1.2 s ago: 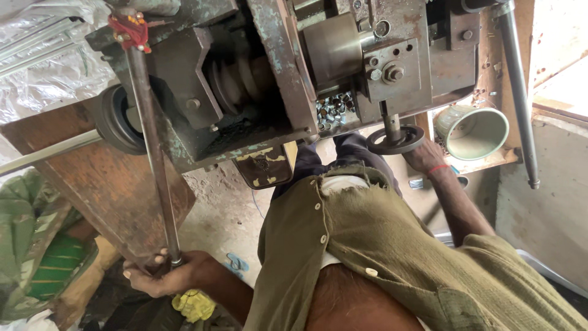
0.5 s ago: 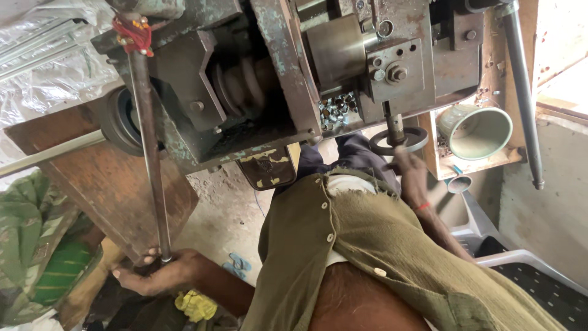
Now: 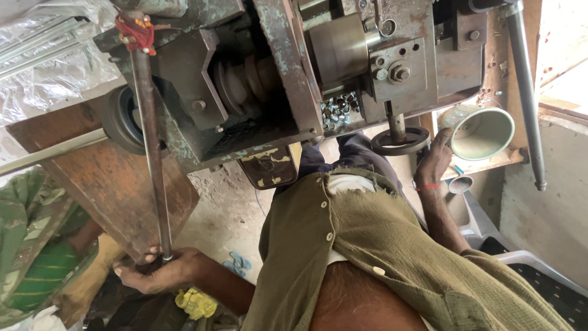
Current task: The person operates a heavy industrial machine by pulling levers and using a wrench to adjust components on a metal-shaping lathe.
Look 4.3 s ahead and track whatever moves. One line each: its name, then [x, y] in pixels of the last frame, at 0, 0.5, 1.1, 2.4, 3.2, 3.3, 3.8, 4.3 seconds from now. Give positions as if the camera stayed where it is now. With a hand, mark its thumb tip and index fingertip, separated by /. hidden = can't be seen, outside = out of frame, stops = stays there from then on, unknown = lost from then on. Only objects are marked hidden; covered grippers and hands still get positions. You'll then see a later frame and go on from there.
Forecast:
left hand: [121, 274]/[118, 256] [139, 267]/[120, 260] [129, 272]/[122, 256] [131, 269]/[115, 267] [120, 271]/[115, 256] [120, 271]/[117, 254] [121, 270]/[128, 257] [120, 272]/[132, 259]
right hand: [454, 133]/[433, 154] [458, 124]/[431, 147] [371, 151]/[372, 148] [389, 150]/[386, 161] [456, 126]/[427, 148] [456, 126]/[425, 145] [373, 152]/[370, 155] [377, 147]/[380, 148]

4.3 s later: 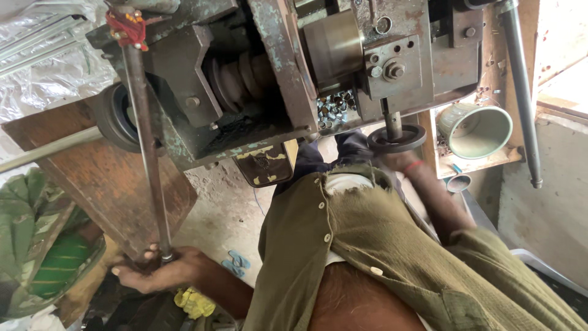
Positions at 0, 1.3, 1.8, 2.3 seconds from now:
left hand: [118, 274]/[130, 261] [153, 252]/[126, 269] [141, 250]/[119, 263] [145, 248]/[128, 262]
right hand: [375, 147]/[379, 148] [369, 149]/[373, 148] [372, 154]/[373, 158] [449, 135]/[426, 157]

